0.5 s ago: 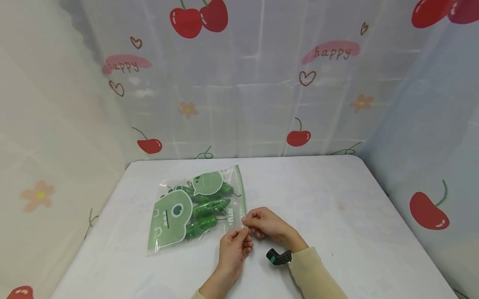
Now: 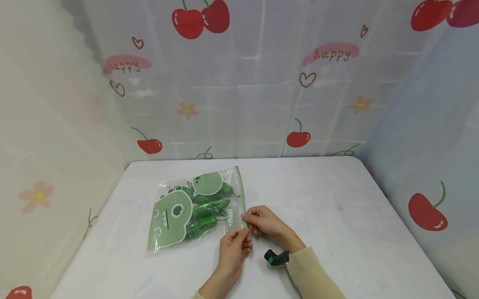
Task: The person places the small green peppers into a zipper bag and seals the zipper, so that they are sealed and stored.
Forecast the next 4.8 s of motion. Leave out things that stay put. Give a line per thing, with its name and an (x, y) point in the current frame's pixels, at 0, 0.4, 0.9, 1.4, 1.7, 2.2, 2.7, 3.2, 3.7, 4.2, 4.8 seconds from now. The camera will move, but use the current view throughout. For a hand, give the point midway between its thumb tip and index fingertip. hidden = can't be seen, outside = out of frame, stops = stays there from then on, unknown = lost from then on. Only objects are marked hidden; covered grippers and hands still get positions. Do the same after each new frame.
right hand: (247, 221) (247, 219) (247, 215) (247, 213) (246, 211) (246, 208) (246, 207) (245, 204) (245, 202) (245, 200) (244, 197)

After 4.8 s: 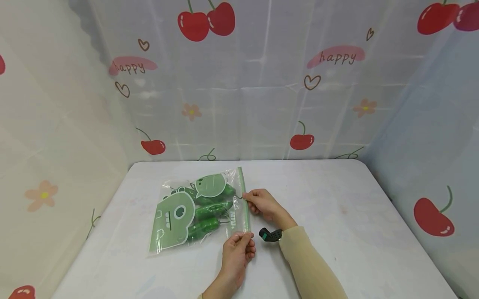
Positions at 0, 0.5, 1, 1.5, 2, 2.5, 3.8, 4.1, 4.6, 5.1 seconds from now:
right hand: (247, 199) (247, 197) (247, 195) (247, 193) (247, 190) (247, 188) (248, 181) (247, 179) (247, 177) (246, 173)

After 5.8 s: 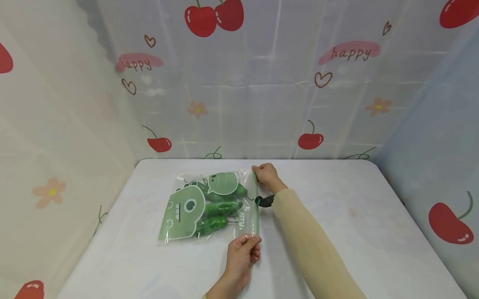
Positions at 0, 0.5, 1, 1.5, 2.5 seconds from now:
left hand: (262, 238) (262, 237) (266, 236) (271, 242) (265, 221)

